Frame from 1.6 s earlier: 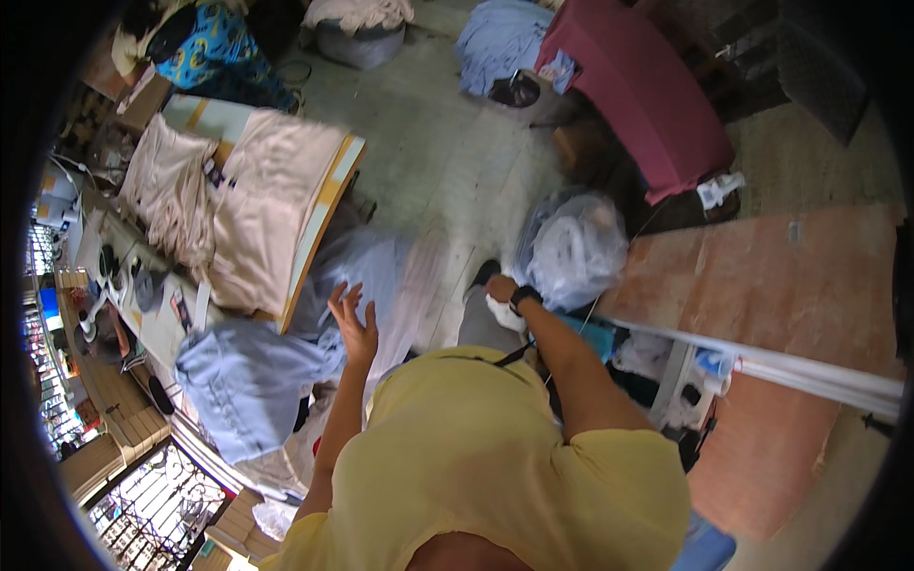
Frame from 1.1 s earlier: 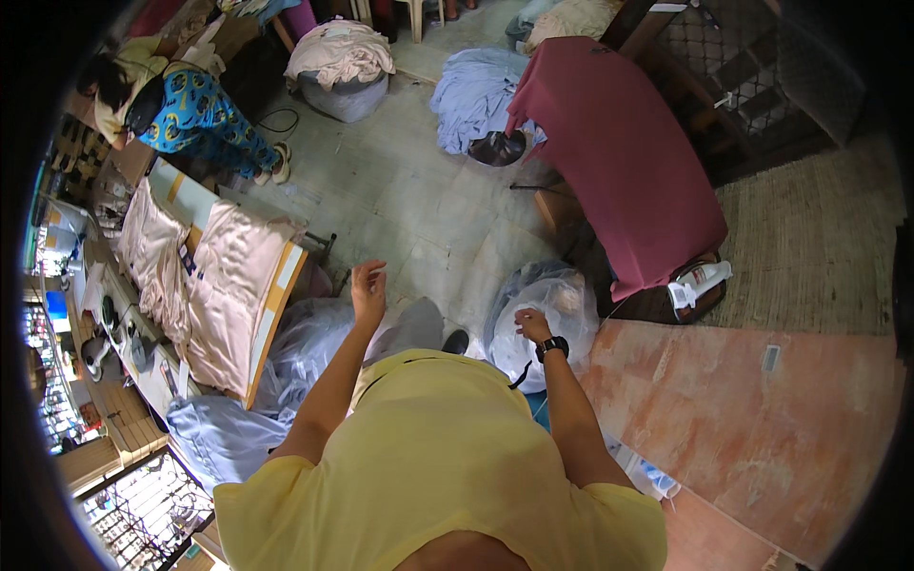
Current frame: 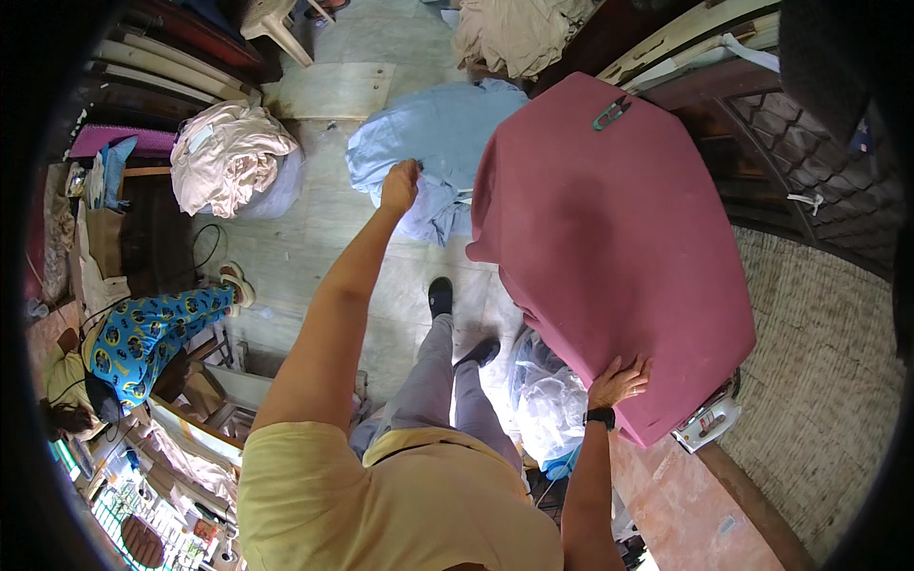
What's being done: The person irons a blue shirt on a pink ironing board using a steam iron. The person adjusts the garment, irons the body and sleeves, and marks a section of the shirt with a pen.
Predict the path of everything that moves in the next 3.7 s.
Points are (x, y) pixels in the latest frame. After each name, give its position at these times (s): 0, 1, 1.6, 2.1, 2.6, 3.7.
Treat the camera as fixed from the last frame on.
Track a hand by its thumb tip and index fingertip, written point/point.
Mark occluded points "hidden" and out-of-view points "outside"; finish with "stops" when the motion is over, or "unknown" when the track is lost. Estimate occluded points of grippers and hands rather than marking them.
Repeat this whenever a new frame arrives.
light blue buttoned shirt: (421, 140) (487, 492) (673, 292) (685, 305) (672, 288) (683, 322)
left hand: (415, 175)/(416, 170) outside (636, 312)/(645, 279) (630, 257)/(625, 248) (630, 338)/(633, 331) (550, 198)/(576, 187)
right hand: (620, 358)/(643, 355) (542, 412)/(550, 366) (709, 335)/(725, 325) (714, 340)/(717, 335) (661, 366)/(668, 350) (790, 352)/(794, 339)

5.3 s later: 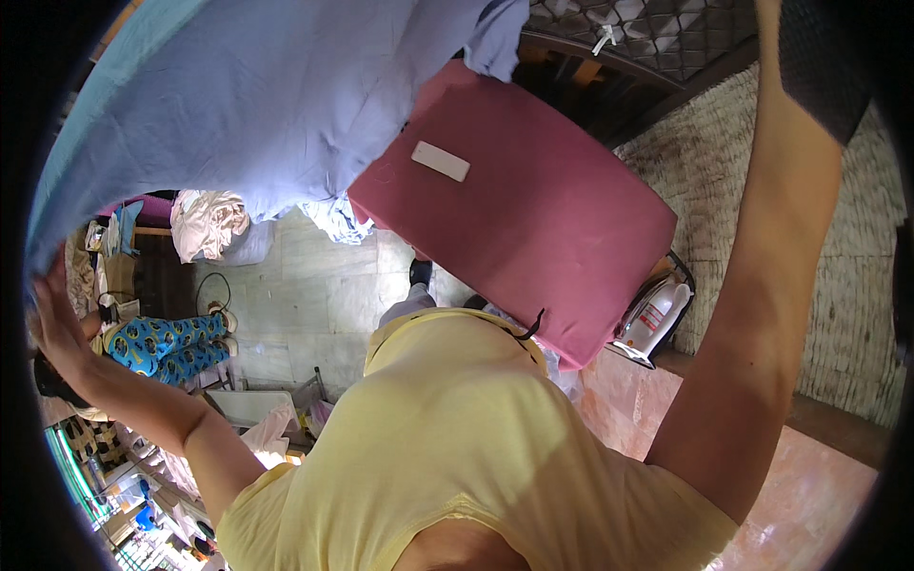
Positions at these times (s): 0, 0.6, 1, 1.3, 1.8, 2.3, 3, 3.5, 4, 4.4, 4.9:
light blue buttoned shirt: (271, 93) (512, 193) (504, 200) (507, 202) (505, 193) (511, 201) (514, 176) stops
small dark thread snips: (404, 79) (404, 79) (404, 79) (404, 79) (404, 79) (404, 79) (404, 79) (404, 79) (402, 87) (400, 93) (496, 183)
right hand: outside (717, 165)/(712, 155) (601, 286)/(619, 291) (562, 318)/(583, 327) (578, 362)/(596, 365) (550, 236)/(570, 221) (496, 214)/(501, 194) (449, 149)/(455, 130) (398, 95)/(411, 79) (391, 88)/(395, 95) (489, 178)/(497, 178)

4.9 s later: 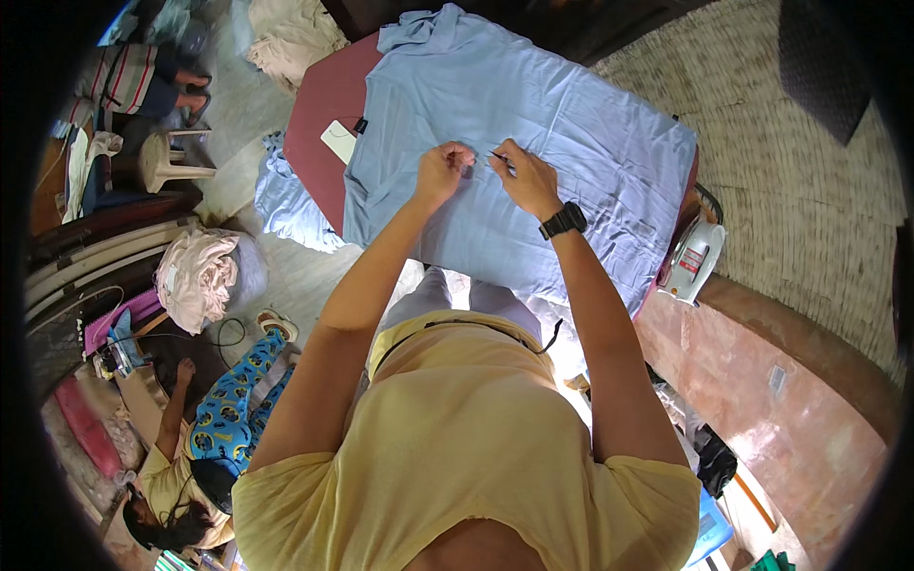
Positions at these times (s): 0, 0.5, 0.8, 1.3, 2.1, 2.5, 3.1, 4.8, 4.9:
small dark thread snips: (504, 163) (495, 167) (505, 168) (489, 157) (476, 160) (477, 157) (478, 153) (471, 158) (470, 159)
left hand: (469, 153)/(469, 156) (473, 157)/(476, 154) (471, 180)/(471, 176) (455, 166)/(454, 164) (462, 172)/(462, 173) (450, 150)/(436, 140) (429, 124)/(425, 124) (433, 155)/(433, 152) (432, 154)/(433, 150)
right hand: (495, 160)/(502, 156) (491, 168)/(493, 165) (497, 165)/(502, 161) (482, 163)/(489, 152) (474, 159)/(481, 156) (470, 164)/(479, 151) (468, 161)/(478, 149) (462, 154)/(471, 148) (461, 156)/(470, 149)

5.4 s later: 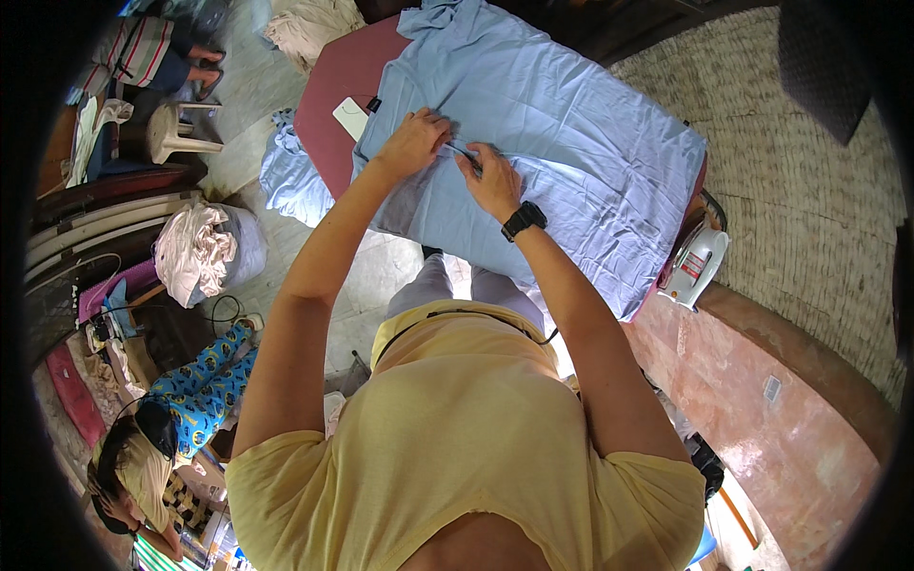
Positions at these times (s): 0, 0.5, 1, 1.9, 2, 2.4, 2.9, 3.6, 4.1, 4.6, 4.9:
light blue buttoned shirt: (528, 148) (532, 150) (532, 150) (538, 147) (544, 147) (548, 147) (547, 149) (547, 149) (532, 157) (521, 142) (521, 142)
small dark thread snips: (474, 161) (479, 143) (472, 144) (531, 167) (531, 164) (526, 170) (529, 161) (556, 152) (602, 179) (529, 167) (526, 162)
left hand: (442, 140)/(443, 137) (441, 134)/(447, 134) (440, 136)/(448, 135) (509, 141)/(517, 138) (503, 139)/(512, 136) (499, 140)/(501, 142) (499, 145)/(500, 145) (477, 172)/(486, 168) (419, 114)/(423, 106) (414, 151)/(406, 139) (402, 138)/(407, 123)
right hand: (461, 157)/(472, 147) (471, 140)/(476, 136) (465, 142)/(468, 140) (525, 171)/(530, 162) (528, 171)/(533, 158) (529, 178)/(526, 166) (521, 157)/(527, 156) (544, 144)/(552, 145) (586, 177)/(594, 174) (516, 171)/(528, 156) (507, 174)/(522, 152)

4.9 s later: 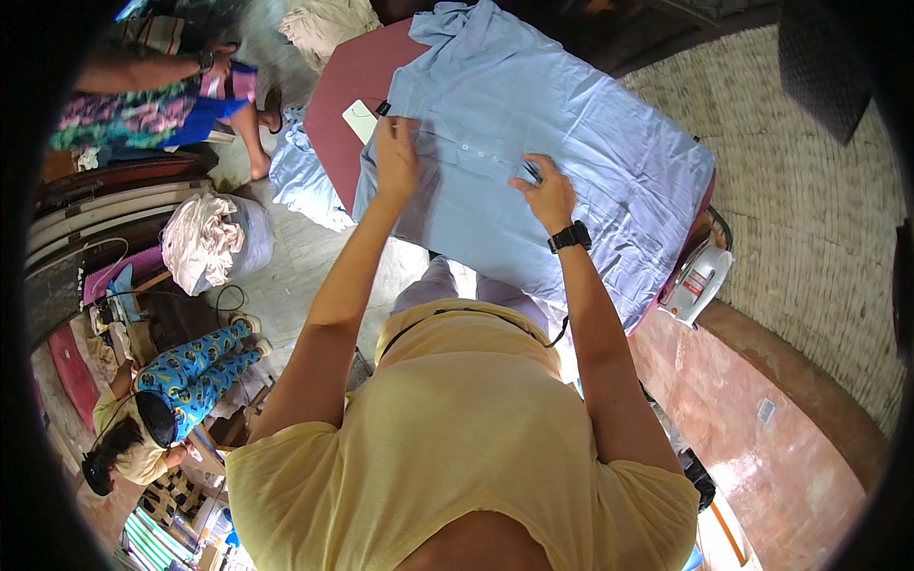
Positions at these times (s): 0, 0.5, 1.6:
left hand: (409, 142)/(415, 128) (465, 154)/(467, 148) (441, 133)/(449, 124)

